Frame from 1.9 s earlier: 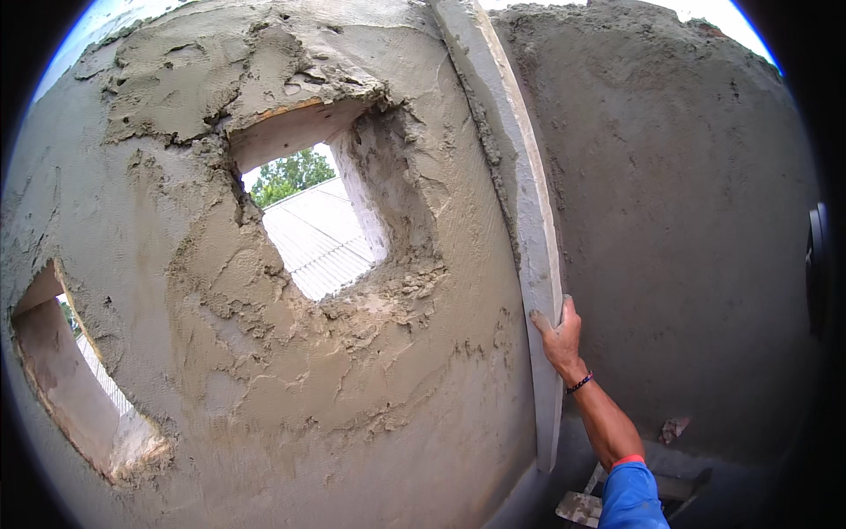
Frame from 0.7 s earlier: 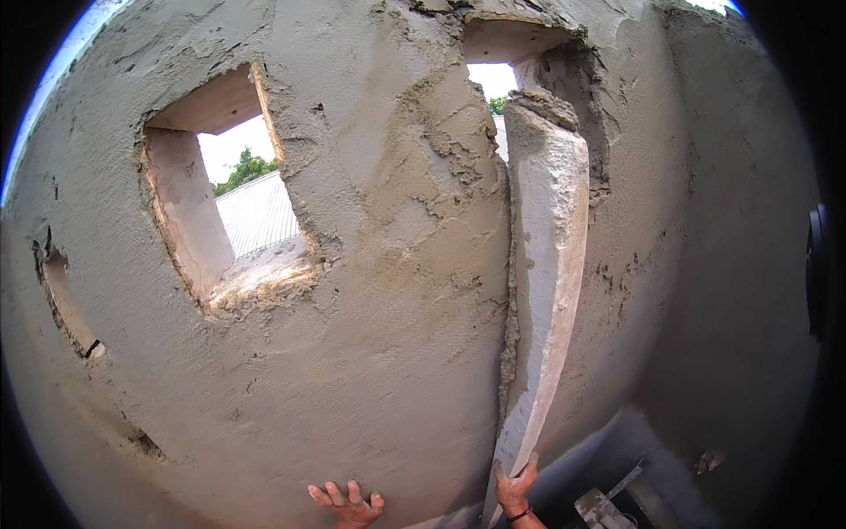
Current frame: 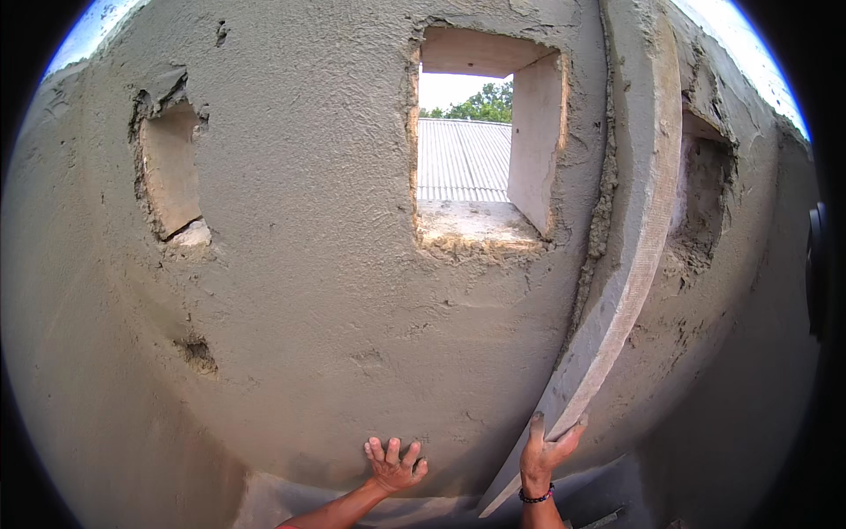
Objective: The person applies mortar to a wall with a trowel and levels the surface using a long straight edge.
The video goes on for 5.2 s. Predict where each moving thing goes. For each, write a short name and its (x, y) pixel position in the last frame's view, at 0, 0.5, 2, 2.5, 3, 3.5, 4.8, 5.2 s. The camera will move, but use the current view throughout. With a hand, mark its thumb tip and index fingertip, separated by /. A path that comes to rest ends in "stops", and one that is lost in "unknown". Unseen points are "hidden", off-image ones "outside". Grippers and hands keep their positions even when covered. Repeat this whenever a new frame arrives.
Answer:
long wooden straight edge: (632, 251) (443, 265) (267, 279) (248, 336) (246, 289) (229, 242) (339, 222) (274, 261)
left hand: (425, 461)/(418, 444) (461, 487)/(424, 451) (331, 428)/(293, 411) (304, 393)/(257, 376) (328, 430)/(285, 420) (292, 356)/(239, 341) (365, 372)/(315, 360) (306, 406)/(268, 403)
right hand: (536, 420)/(567, 410) (439, 471)/(465, 456) (417, 495)/(430, 502) (432, 514)/(432, 511) (443, 506)/(443, 502) (446, 507)/(447, 503) (447, 497)/(446, 495) (447, 505)/(447, 504)

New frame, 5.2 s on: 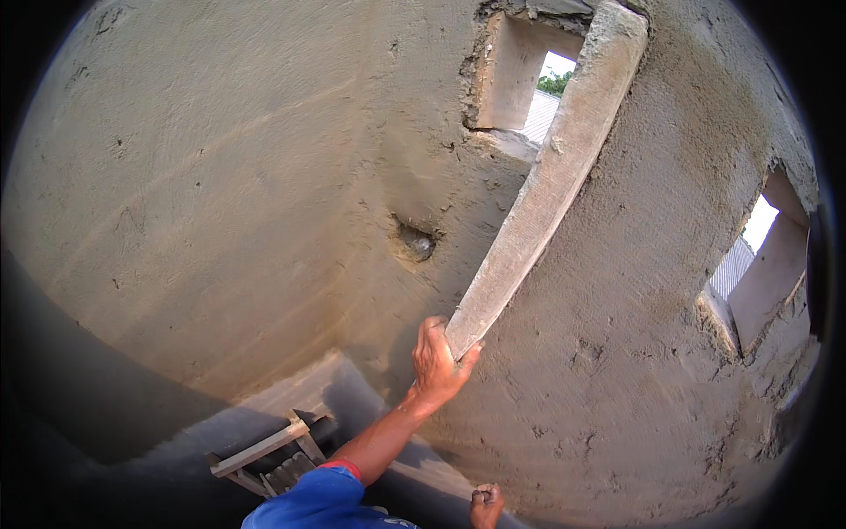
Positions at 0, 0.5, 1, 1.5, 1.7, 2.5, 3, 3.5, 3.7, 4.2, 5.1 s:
long wooden straight edge: (539, 212) (446, 212) (421, 196) (358, 172) (355, 172) (388, 201) (387, 198) (391, 189) (366, 170) (412, 182) (365, 161)
left hand: (478, 345)/(449, 321) (423, 327)/(391, 312) (407, 306)/(377, 294) (370, 215)/(343, 212) (368, 218)/(343, 217) (388, 274)/(360, 268) (392, 267)/(362, 260) (388, 255)/(361, 245) (381, 213)/(350, 211) (401, 270)/(372, 257) (378, 189)/(347, 187)
right hand: (477, 491)/(476, 490) (469, 491)/(470, 487) (463, 487)/(466, 485) (458, 496)/(464, 491) (458, 496)/(463, 492) (464, 496)/(472, 490) (456, 492)/(462, 485) (448, 488)/(453, 483) (445, 485)/(453, 478) (461, 491)/(464, 488) (453, 471)/(454, 471)

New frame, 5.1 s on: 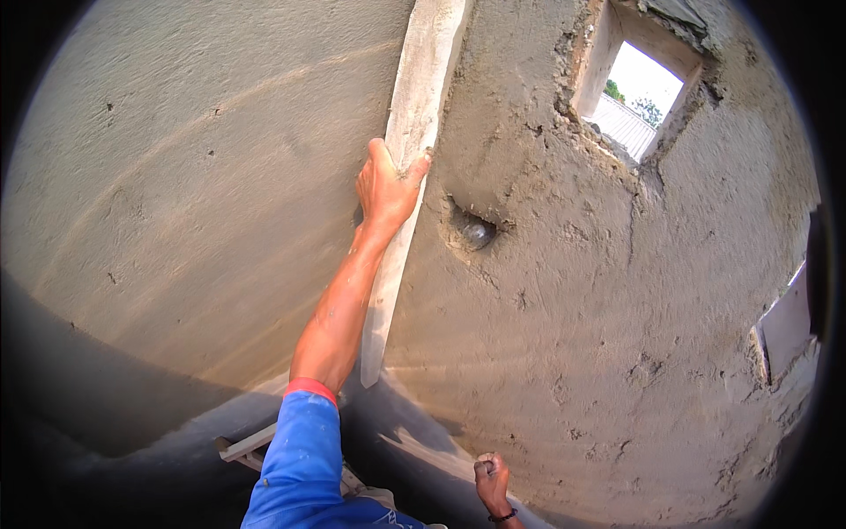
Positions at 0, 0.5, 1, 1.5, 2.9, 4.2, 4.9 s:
long wooden straight edge: (411, 132) (458, 146) (449, 138) (437, 136) (451, 167) (490, 190) (437, 147)
left hand: (426, 166)/(388, 161) (460, 213)/(419, 204) (450, 214)/(411, 203) (436, 201)/(398, 195) (464, 236)/(427, 231) (491, 251)/(451, 246) (455, 176)/(414, 174)
right hand: (477, 465)/(478, 465) (483, 475)/(484, 477) (478, 464)/(478, 464) (473, 458)/(474, 457) (480, 478)/(482, 478) (499, 503)/(504, 500) (492, 492)/(494, 493)

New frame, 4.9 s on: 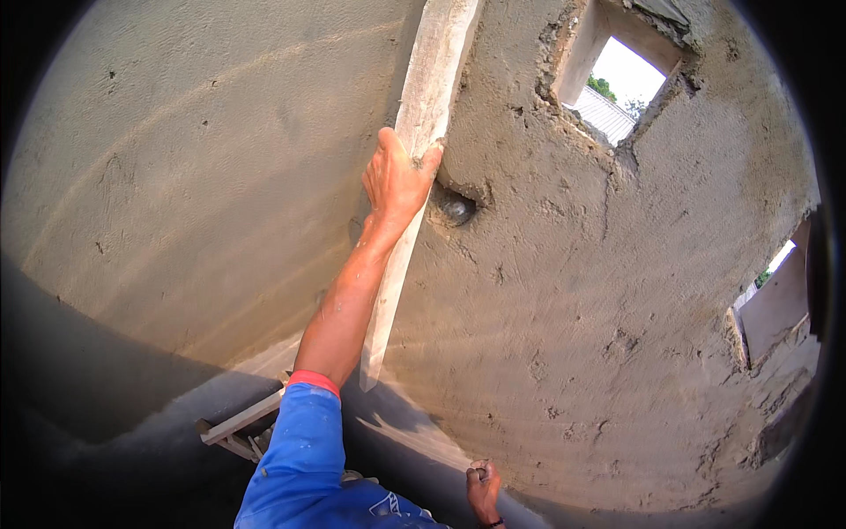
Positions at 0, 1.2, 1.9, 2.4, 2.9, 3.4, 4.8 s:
long wooden straight edge: (422, 126) (408, 81) (402, 56) (506, 108) (650, 199) (673, 216) (730, 398)
left hand: (438, 153)/(398, 150) (422, 100)/(382, 97) (413, 89)/(375, 89) (499, 187)/(457, 176) (606, 322)/(574, 308) (622, 342)/(601, 325) (608, 325)/(610, 276)
right hand: (471, 471)/(473, 472) (458, 454)/(458, 453) (455, 450)/(453, 455) (457, 452)/(455, 456) (476, 456)/(479, 451) (499, 409)/(536, 398) (629, 440)/(649, 450)

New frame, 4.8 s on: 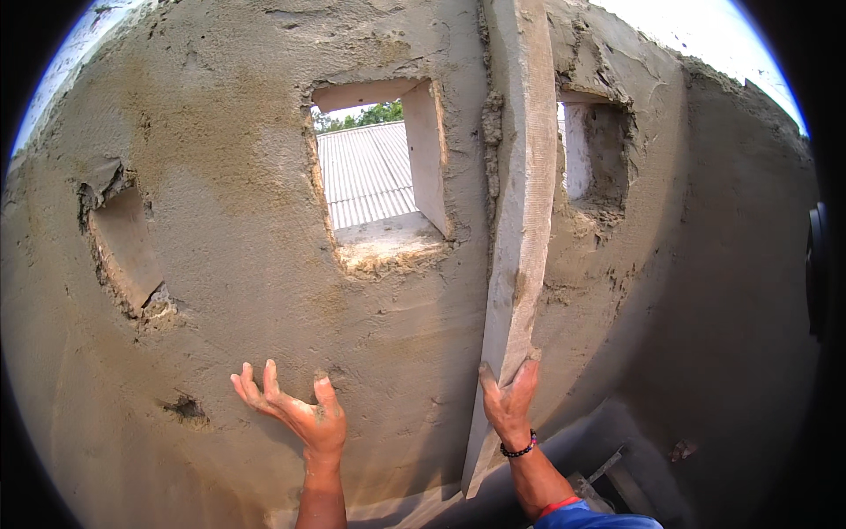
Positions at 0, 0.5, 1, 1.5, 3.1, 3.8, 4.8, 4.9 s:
long wooden straight edge: (520, 238) (547, 231) (535, 232) (584, 239) (534, 241) (563, 261) (601, 312) (603, 310)
right hand: (483, 374)/(510, 353) (507, 363)/(532, 347) (497, 392)/(520, 379) (539, 349)/(561, 345) (492, 376)/(516, 354) (514, 368)/(537, 352) (546, 399)/(564, 390) (547, 397)/(565, 390)

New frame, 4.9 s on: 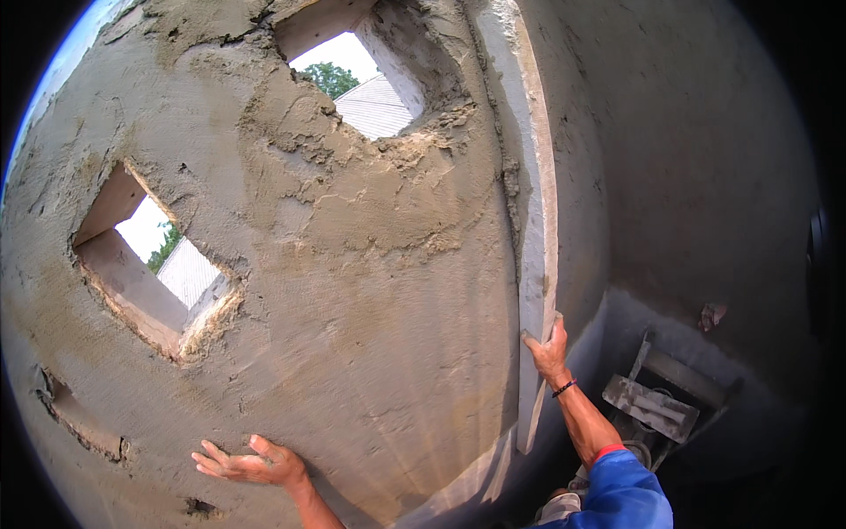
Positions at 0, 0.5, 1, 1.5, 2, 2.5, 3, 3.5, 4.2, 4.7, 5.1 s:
long wooden straight edge: (539, 212) (491, 225) (486, 233) (472, 258) (512, 301) (530, 240) (439, 235) (423, 231) (452, 224) (368, 250) (467, 218)
right hand: (522, 336)/(540, 317) (490, 375)/(509, 356) (483, 381)/(501, 358) (474, 391)/(494, 369) (474, 400)/(501, 376) (500, 358)/(521, 338) (474, 383)/(492, 361) (466, 398)/(483, 376) (479, 376)/(496, 357) (455, 415)/(467, 386) (490, 370)/(508, 352)

